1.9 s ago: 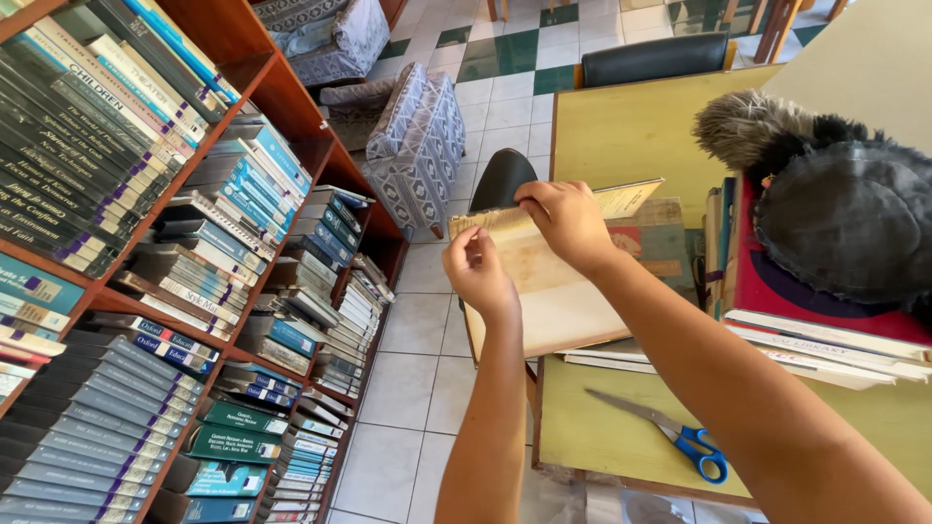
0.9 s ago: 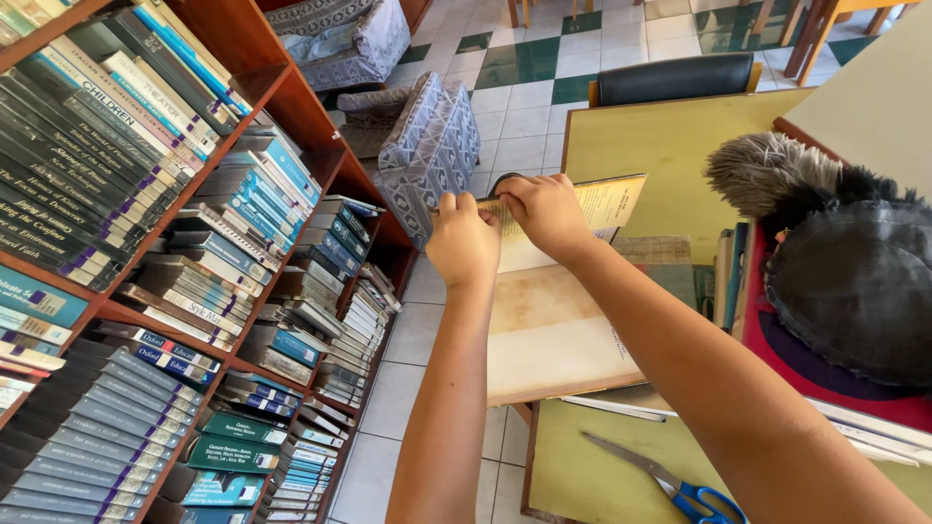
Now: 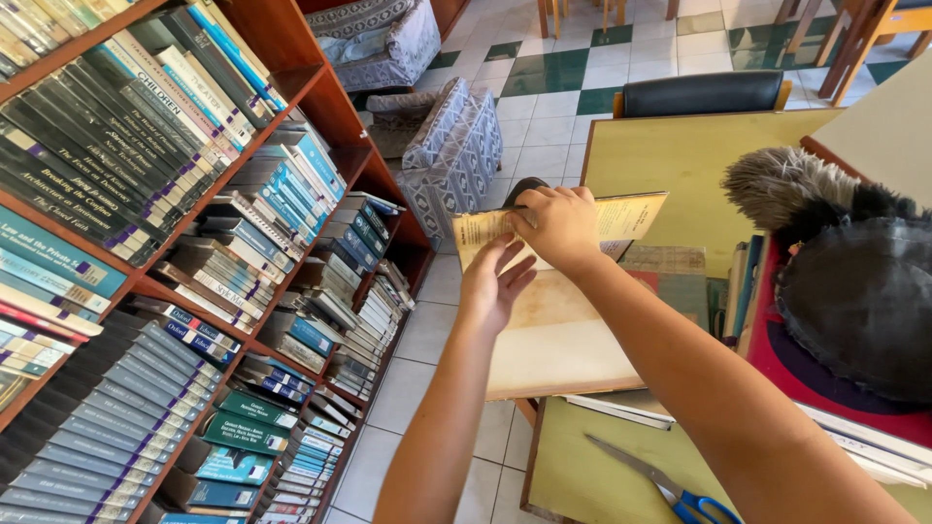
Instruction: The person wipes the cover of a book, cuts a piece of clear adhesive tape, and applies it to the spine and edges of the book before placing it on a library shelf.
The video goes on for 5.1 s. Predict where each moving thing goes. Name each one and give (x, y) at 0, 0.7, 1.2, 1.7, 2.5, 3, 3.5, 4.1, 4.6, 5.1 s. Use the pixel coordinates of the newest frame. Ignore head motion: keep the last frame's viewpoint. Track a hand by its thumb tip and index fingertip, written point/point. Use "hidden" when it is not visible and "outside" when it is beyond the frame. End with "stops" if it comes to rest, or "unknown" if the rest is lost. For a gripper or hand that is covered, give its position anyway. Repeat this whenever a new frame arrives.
dark brown paperback book with orange lettering: (556, 303) (558, 304) (560, 305) (561, 308) (554, 333) (557, 339) (562, 323) (576, 332) (565, 338) (578, 337)
round black wiping cloth: (862, 309) (862, 309) (862, 309) (862, 309) (862, 309) (898, 309) (533, 373) (489, 330) (625, 317) (530, 317)
left hand: (502, 238)/(511, 235) (489, 237)/(486, 243) (492, 233)/(492, 238) (492, 233)/(497, 253) (498, 381)/(520, 403) (506, 391)/(530, 412) (477, 391)/(503, 403) (494, 398)/(514, 415) (493, 395)/(520, 411) (497, 398)/(518, 406)
right hand: (510, 218)/(521, 207) (514, 223)/(523, 216) (518, 228)/(523, 221) (527, 230)/(524, 224) (556, 420)/(539, 411) (838, 340)/(820, 301) (506, 400)/(491, 361) (478, 344)/(451, 317) (596, 308)/(603, 276) (512, 321)/(507, 283)

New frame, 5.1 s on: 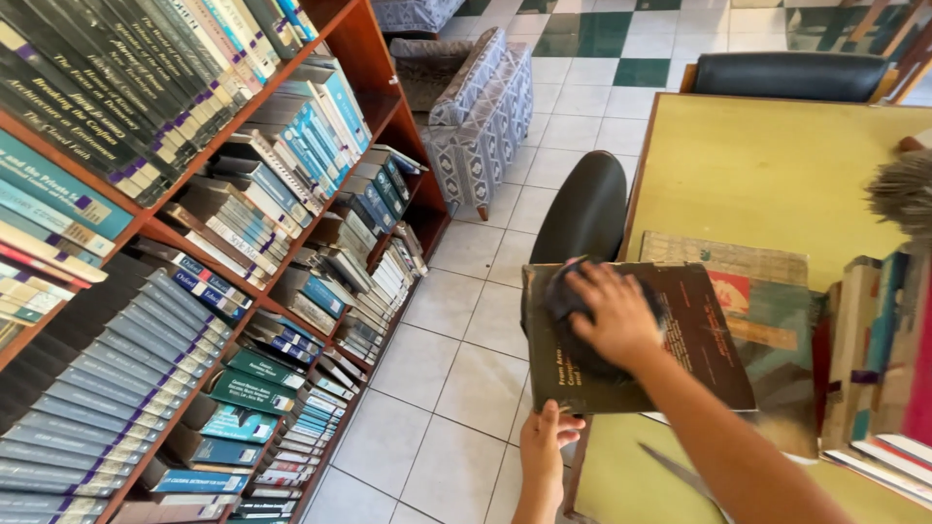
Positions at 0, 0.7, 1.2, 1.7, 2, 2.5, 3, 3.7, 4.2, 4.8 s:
round black wiping cloth: (600, 317) (686, 306) (659, 316) (552, 310) (653, 373) (669, 396) outside outside hidden hidden
blue-handled scissors: (696, 485) (696, 485) (696, 485) (696, 485) (696, 485) (696, 485) (696, 485) outside outside outside
left hand: (551, 402)/(571, 411) (538, 304)/(529, 280) (528, 338)/(524, 327) (524, 391)/(552, 379) (515, 394)/(549, 380) (521, 396)/(559, 384) outside outside outside outside
right hand: (574, 317)/(571, 273) (653, 290)/(662, 257) (622, 308)/(628, 266) (518, 308)/(515, 267) (619, 372)/(607, 327) (673, 380)/(655, 341) (896, 501)/(888, 484) outside outside outside

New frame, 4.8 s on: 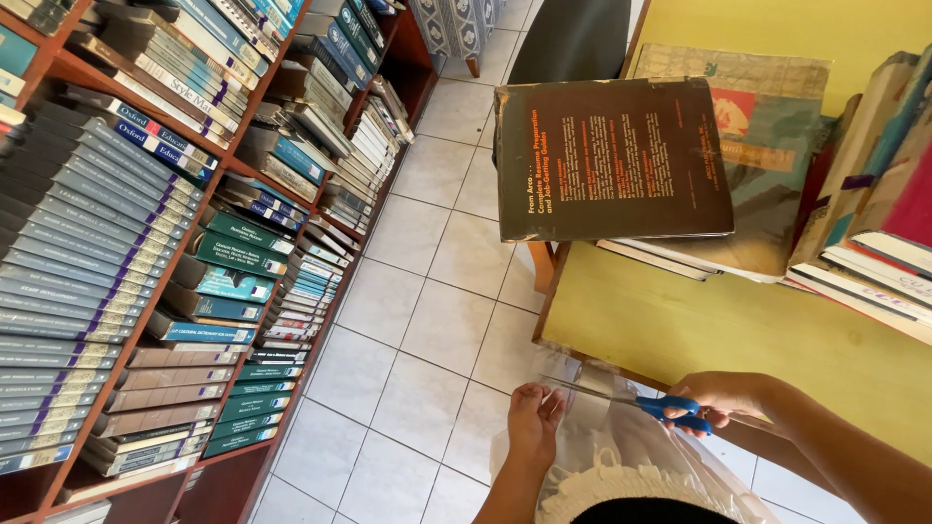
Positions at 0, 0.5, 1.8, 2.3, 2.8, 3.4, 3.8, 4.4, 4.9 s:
blue-handled scissors: (635, 403) (628, 402) hidden (675, 308) stops
piece of clear adhesive tape: (553, 376) (553, 376) (551, 248) (511, 131) (501, 101) (502, 100) (502, 103) (501, 105) (504, 113)
left hand: (536, 391)/(537, 390) (535, 390)/(536, 389) (550, 267)/(548, 237) (516, 145)/(505, 126) (503, 107)/(505, 108) (509, 110)/(506, 116) (507, 116)/(502, 124) (513, 125)/(506, 130) (513, 126)/(495, 129)
right hand: (665, 414)/(671, 430) (656, 414)/(662, 427) (557, 260)/(557, 236) (515, 133)/(512, 121) (507, 89)/(503, 88) (505, 95)/(503, 91) (503, 95)/(501, 91) (502, 102)/(501, 97) (501, 107)/(503, 94)

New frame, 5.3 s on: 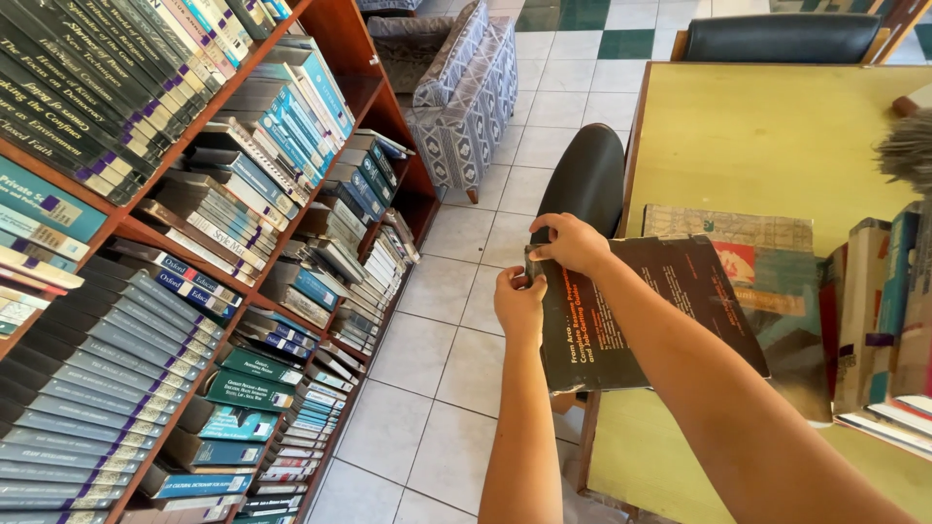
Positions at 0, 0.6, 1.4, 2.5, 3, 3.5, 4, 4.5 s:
dark brown paperback book with orange lettering: (645, 313) (646, 314) (645, 311) (651, 312) (660, 311) (649, 328) (661, 307) (668, 304)
left hand: (545, 280)/(524, 273) (540, 276)/(532, 271) (541, 280)/(535, 275) (530, 268)/(535, 261) (542, 261)/(539, 261) (542, 252)/(539, 229) (542, 242)/(539, 231) (529, 248)/(543, 230)
right hand: (530, 256)/(532, 233) (539, 277)/(534, 230) (531, 259)/(525, 230) (565, 380)/(552, 349) (561, 380)/(552, 353) (570, 299)/(570, 278) (564, 228)/(562, 221) (561, 242)/(557, 231)

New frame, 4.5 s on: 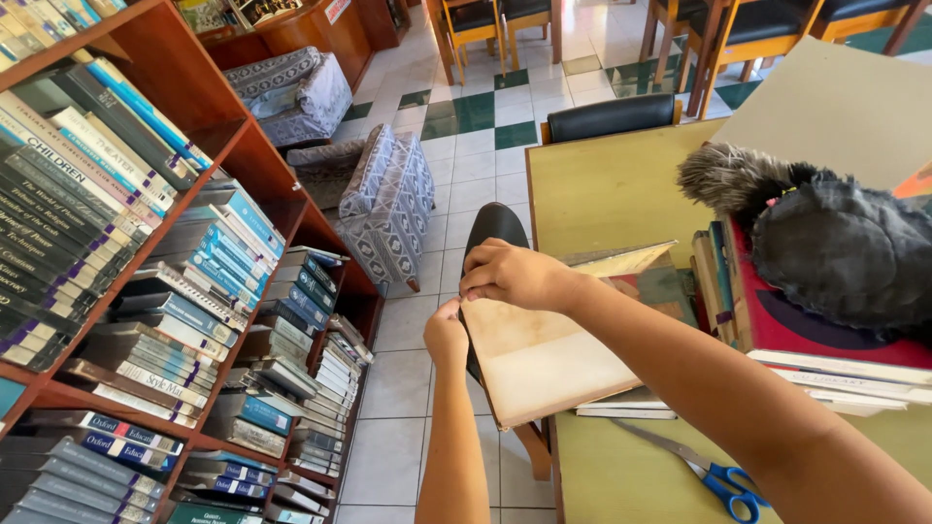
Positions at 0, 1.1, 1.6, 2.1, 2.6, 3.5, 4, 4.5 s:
dark brown paperback book with orange lettering: (568, 332) (568, 338) (561, 349) (555, 372) outside outside hidden hidden
left hand: (454, 316)/(464, 299) (453, 363)/(457, 360) (511, 406)/(518, 408) (540, 432)/(533, 426) outside unknown
right hand: (467, 301)/(463, 293) (501, 407)/(486, 391) outside unknown

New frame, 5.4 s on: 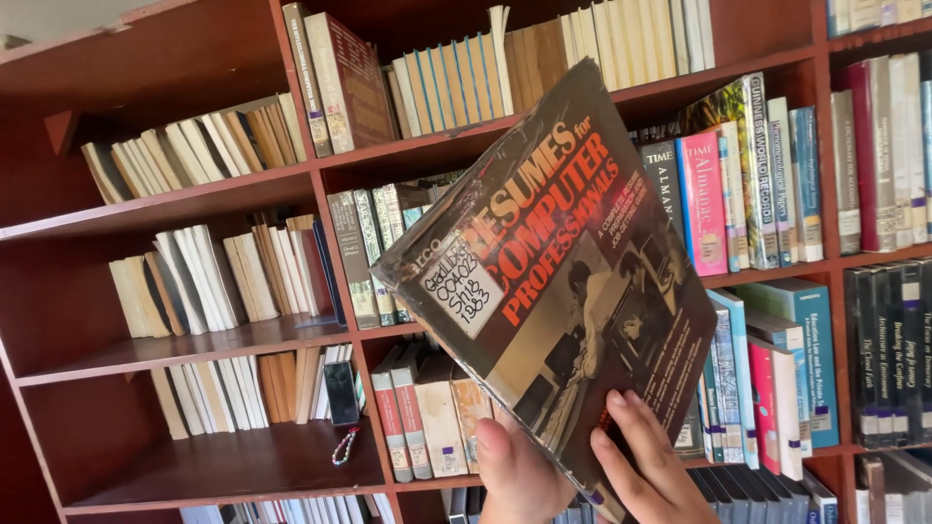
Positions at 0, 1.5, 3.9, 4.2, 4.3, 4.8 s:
dark brown paperback book with orange lettering: (553, 284) (527, 285) (64, 143) (65, 104) (84, 89) (137, 65)
thick book with white spine and maroon cover: (338, 83) (338, 83) (338, 83) (338, 83) (316, 83) (333, 70)
left hand: (499, 401)/(626, 388) (418, 347)/(486, 320) (149, 192)/(112, 188) (152, 148)/(122, 136) (157, 125)/(113, 104) (165, 96)/(88, 53)
right hand: (590, 508)/(590, 428) (499, 500)/(508, 410) (374, 159)/(365, 147) (343, 126)/(333, 106) (329, 122)/(330, 98) (331, 131)/(322, 84)

